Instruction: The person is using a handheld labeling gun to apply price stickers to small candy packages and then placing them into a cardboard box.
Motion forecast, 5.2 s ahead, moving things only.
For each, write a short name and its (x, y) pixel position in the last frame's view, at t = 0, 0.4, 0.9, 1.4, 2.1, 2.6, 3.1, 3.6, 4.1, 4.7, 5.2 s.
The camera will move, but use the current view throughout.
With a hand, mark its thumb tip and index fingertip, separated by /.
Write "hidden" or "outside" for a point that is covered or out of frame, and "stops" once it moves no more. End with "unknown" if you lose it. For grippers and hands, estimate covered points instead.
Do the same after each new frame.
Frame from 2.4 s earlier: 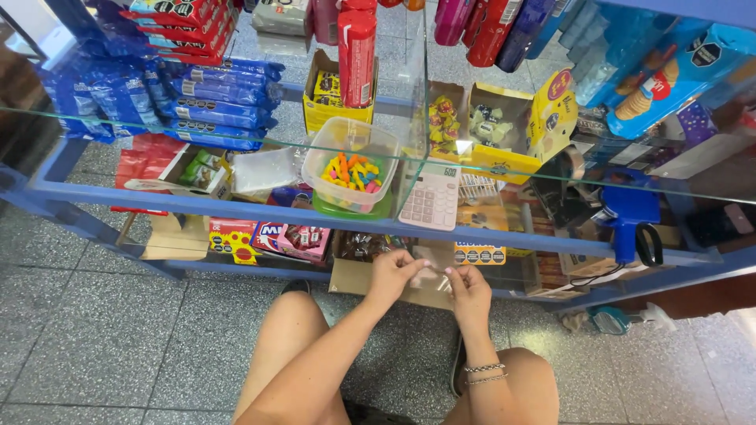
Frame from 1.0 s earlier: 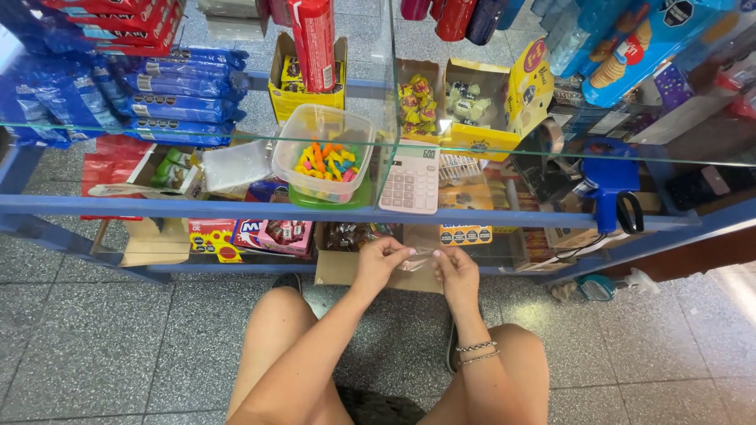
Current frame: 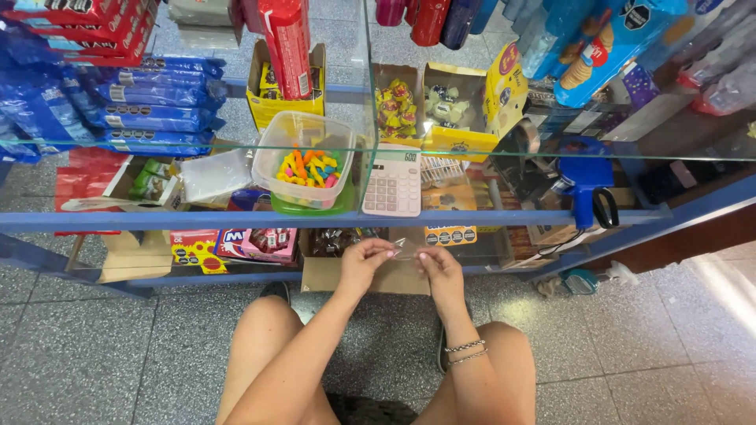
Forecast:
small clear plastic bag: (404, 250) (408, 250) (406, 255) (406, 254) (403, 245) (404, 249) (403, 248) (392, 244) (392, 244) (398, 252) (400, 290)
left hand: (393, 251)/(392, 244) (396, 254)/(394, 249) (393, 251)/(395, 243) (392, 251)/(392, 244) (400, 256)/(392, 254) (405, 255)/(393, 259) (400, 253)/(399, 256) (393, 249)/(392, 257) (395, 253)/(392, 260) (393, 257)/(384, 267) (400, 274)/(397, 266)
right hand: (423, 254)/(416, 251) (422, 253)/(421, 252) (423, 253)/(418, 250) (419, 254)/(417, 250) (415, 255)/(425, 249) (406, 260)/(405, 257) (415, 256)/(413, 254) (408, 263)/(395, 258) (398, 265)/(402, 259) (399, 268)/(405, 268) (410, 269)/(405, 273)

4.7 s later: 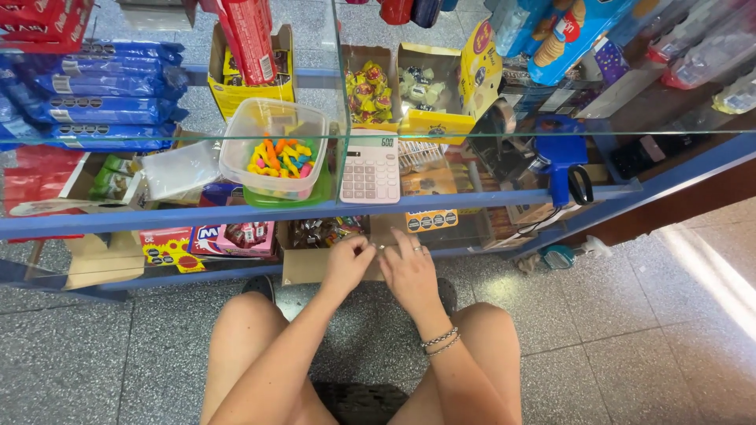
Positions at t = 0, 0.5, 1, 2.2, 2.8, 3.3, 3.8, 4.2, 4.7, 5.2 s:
small clear plastic bag: (379, 242) (382, 281) (393, 300) (361, 313) (333, 275) (326, 233) (330, 236) (327, 233) stops
yellow and blue gummy worms: hidden hidden hidden hidden hidden hidden hidden hidden (289, 136) (301, 191)
left hand: (375, 247)/(366, 258) (382, 265)/(378, 257) (382, 287)/(382, 303) (364, 299)/(370, 295) (348, 288)/(362, 249) (340, 253)/(344, 221) (342, 252)/(348, 222) (343, 249)/(347, 221) (341, 249)/(346, 218) (339, 247)/(342, 219)
right hand: (380, 258)/(386, 258) (392, 259)/(387, 263) (400, 269)/(399, 280) (379, 306)/(371, 310) (336, 268)/(323, 271) (317, 142)/(318, 141) (304, 150)/(314, 158) (312, 162)/(308, 158) (295, 141)/(284, 126) (310, 194)/(292, 180)

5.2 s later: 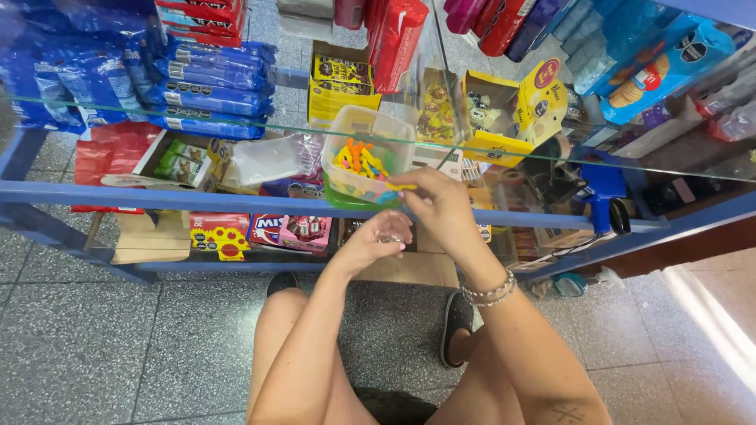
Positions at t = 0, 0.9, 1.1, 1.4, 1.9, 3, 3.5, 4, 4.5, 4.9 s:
yellow and blue gummy worms: (396, 190) (395, 235) (391, 240) (394, 240) (390, 240) (379, 233) (385, 232) (395, 241) (395, 247) (390, 246)
pink and orange gummy worms: hidden hidden hidden hidden hidden hidden (369, 155) (420, 224) (400, 231) (401, 240)
left hand: (405, 247)/(410, 220) (412, 255)/(419, 223) (414, 258)/(420, 228) (415, 259)/(423, 224) (410, 260)/(421, 230) (403, 235)/(413, 211) (408, 247)/(415, 218) (415, 262)/(425, 226) stops
right hand: (402, 193)/(390, 179) (408, 227)/(393, 214) (403, 232)/(396, 215) (397, 170)/(381, 161) (364, 157)/(347, 158) (368, 174)/(366, 171) (378, 171)/(375, 159) (431, 228)/(426, 218) (408, 231)/(403, 226) (424, 224)/(409, 223)

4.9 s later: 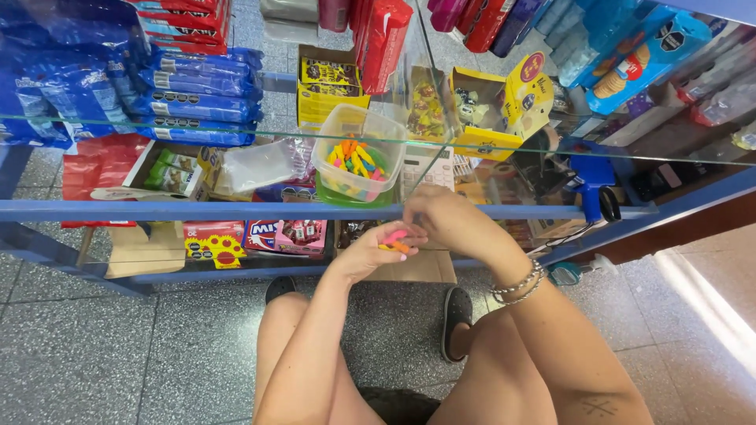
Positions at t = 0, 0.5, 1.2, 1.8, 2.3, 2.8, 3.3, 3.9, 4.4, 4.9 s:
small clear plastic bag: (396, 242) (417, 241) (444, 249) (458, 249) (447, 257) stops
yellow and blue gummy worms: (386, 247) (413, 246) (442, 253) (458, 258) (447, 264) (449, 264) (443, 260) (446, 260) stops
pink and orange gummy worms: (397, 240) (420, 238) (442, 244) (456, 248) (445, 255) (451, 252) stops
left hand: (410, 261)/(418, 230) (419, 255)/(422, 234) (445, 259)/(446, 239) (457, 260)/(458, 245) (447, 265)/(452, 253) (453, 256)/(453, 246) (445, 240)/(447, 239) (446, 242)/(451, 235) (441, 244)/(446, 246) (450, 249)/(450, 246)
right hand: (419, 223)/(404, 223) (430, 248)/(433, 244) (451, 252)/(453, 240) (492, 242)/(481, 238) (467, 261)/(472, 262) (458, 256)/(466, 239) (460, 249)/(458, 244) (465, 245)/(462, 239) (471, 246)/(469, 242) (470, 251)/(464, 250)

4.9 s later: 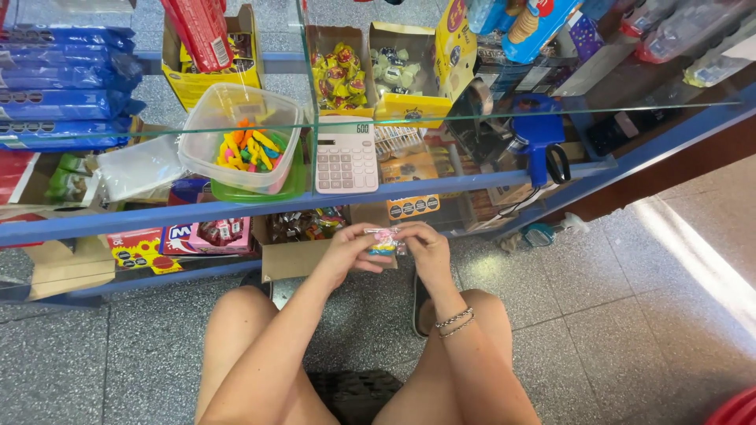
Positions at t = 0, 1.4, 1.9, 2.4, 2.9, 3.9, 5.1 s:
small clear plastic bag: (384, 243) (389, 236) (392, 237) (400, 249) (405, 255) (389, 234) (389, 237)
yellow and blue gummy worms: (382, 249) (387, 243) (387, 244) (395, 255) (399, 261) (390, 240) (392, 242)
pink and orange gummy worms: (383, 237) (386, 230) (389, 230) (396, 243) (401, 248) (384, 229) (384, 233)
left hand: (379, 238)/(385, 233) (381, 235)/(387, 225) (384, 236)/(391, 226) (390, 246)/(396, 237) (396, 251)/(401, 244) (381, 236)/(383, 225) (385, 238)/(386, 226)
right hand: (403, 237)/(395, 237) (498, 129)/(506, 132) (514, 145)/(512, 145) (510, 144)/(507, 148) (505, 146)/(507, 157) (415, 247)/(428, 225) (396, 242)/(409, 238)

